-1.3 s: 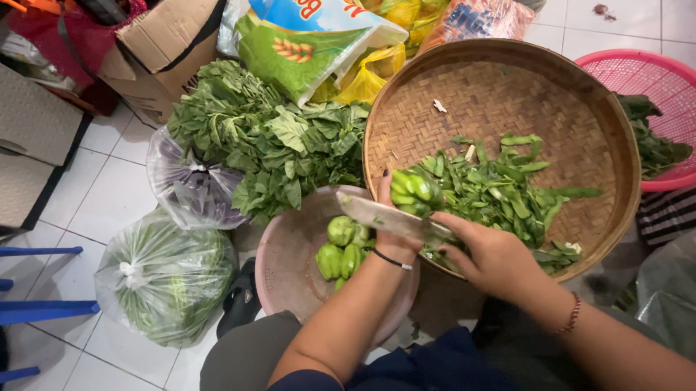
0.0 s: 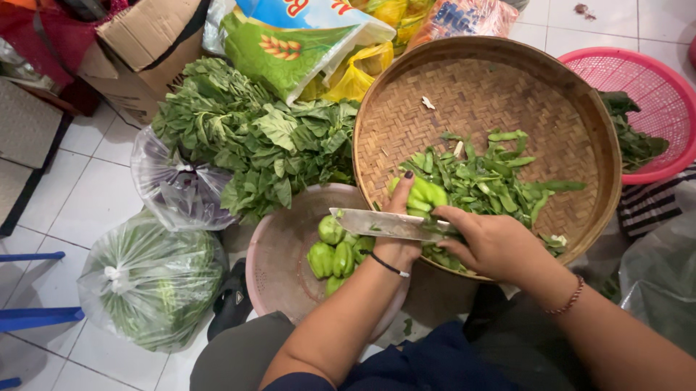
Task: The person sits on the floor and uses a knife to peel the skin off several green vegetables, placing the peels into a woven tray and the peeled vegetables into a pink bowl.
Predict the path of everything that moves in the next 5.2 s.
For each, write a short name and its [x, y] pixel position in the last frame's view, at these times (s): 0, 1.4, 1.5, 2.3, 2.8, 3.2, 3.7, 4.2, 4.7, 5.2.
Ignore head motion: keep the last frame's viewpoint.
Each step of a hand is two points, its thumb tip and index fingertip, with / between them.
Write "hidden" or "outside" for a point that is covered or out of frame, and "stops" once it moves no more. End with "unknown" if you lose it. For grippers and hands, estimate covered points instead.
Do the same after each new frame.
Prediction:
large knife with wooden handle: [405, 226] [408, 210] [409, 210] [414, 208] [409, 212] [404, 215] [404, 214] [406, 211] [406, 203] [437, 196]
green ridged chayote: [421, 197] [422, 194] [424, 195] [415, 192] [411, 190] [410, 193] [410, 196] [407, 194] [412, 191] [405, 191]
left hand: [406, 177]/[415, 182] [402, 181]/[418, 187] [402, 182]/[417, 185] [394, 178]/[404, 177] [387, 174]/[407, 172] [385, 174]/[402, 173] [384, 180]/[401, 176] [379, 173]/[400, 173] [380, 173]/[405, 171] [380, 166]/[404, 168]
right hand: [442, 247]/[439, 212] [432, 234]/[433, 203] [433, 235]/[434, 204] [447, 231]/[442, 188] [442, 241]/[439, 190] [435, 243]/[440, 193] [428, 238]/[439, 192] [433, 237]/[437, 187] [433, 227]/[440, 183] [463, 216]/[443, 185]

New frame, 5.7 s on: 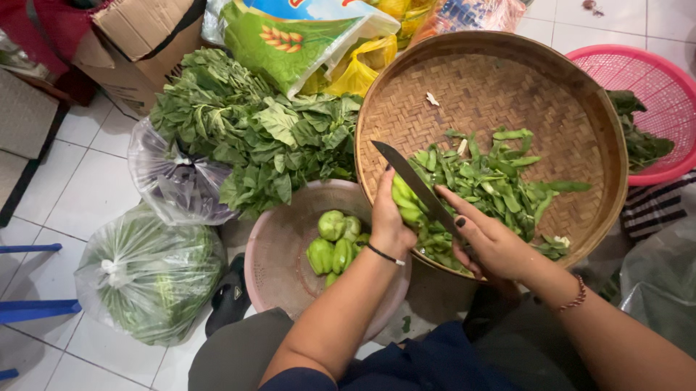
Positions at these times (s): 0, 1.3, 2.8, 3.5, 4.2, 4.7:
large knife with wooden handle: [431, 202] [421, 197] [407, 221] [410, 215] stops
green ridged chayote: [410, 198] [420, 199] [407, 187] [415, 184] [417, 186] [421, 190]
right hand: [458, 220]/[437, 190] [443, 216]/[435, 181] [433, 245]/[433, 203] [435, 237]/[439, 190] [439, 236]/[443, 192] [449, 239]/[459, 185]

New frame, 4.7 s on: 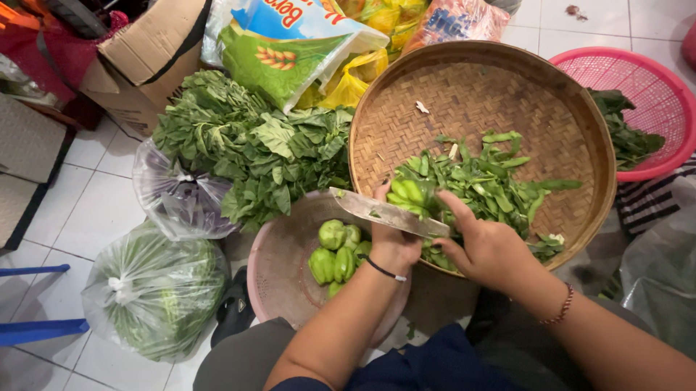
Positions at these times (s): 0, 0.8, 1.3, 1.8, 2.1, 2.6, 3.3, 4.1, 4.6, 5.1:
large knife with wooden handle: [406, 220] [410, 214] [405, 207] [428, 221] [429, 200] [434, 203] [431, 203] [429, 201] [426, 200] [422, 204]
green ridged chayote: [412, 198] [412, 192] [420, 204] [398, 195] [405, 200] [411, 206] [421, 218] [419, 215] [417, 213] [407, 209]
left hand: [386, 183]/[404, 179] [385, 180]/[402, 176] [390, 192]/[414, 187] [372, 175]/[399, 173] [386, 176]/[411, 179] [394, 180]/[417, 184] [407, 186]/[431, 192] [404, 184]/[425, 192] [399, 186]/[422, 189] [391, 180]/[413, 185]
right hand: [439, 243]/[446, 191] [437, 238]/[442, 185] [430, 230]/[445, 185] [446, 237]/[438, 186] [460, 218]/[436, 185] [463, 214]/[439, 194] [457, 209]/[431, 186] [451, 211]/[429, 193] [450, 217]/[433, 186] [447, 219]/[431, 187]

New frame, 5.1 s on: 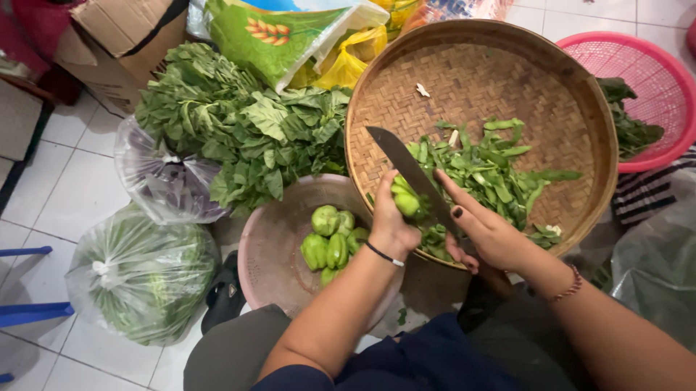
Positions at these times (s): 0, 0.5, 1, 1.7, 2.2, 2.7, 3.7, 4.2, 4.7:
large knife with wooden handle: [426, 193] [427, 186] [449, 166] [438, 190] [431, 194] [425, 192] [420, 196] [411, 202] [407, 201]
green ridged chayote: [409, 198] [417, 195] [411, 187] [413, 187] [419, 195] [421, 196] [414, 170] [408, 173] [413, 180]
left hand: [394, 167]/[417, 173] [400, 169]/[423, 171] [385, 169]/[412, 168] [392, 166]/[416, 168] [398, 170]/[410, 171] [399, 174]/[412, 174] [379, 176]/[407, 169] [376, 164]/[399, 155] [384, 173]/[403, 165]
right hand: [453, 210]/[437, 176] [450, 203]/[437, 168] [469, 190]/[461, 153] [461, 207]/[443, 176] [455, 210]/[441, 180] [448, 210]/[439, 171] [440, 222]/[448, 172] [440, 230]/[440, 179] [436, 226]/[445, 183]

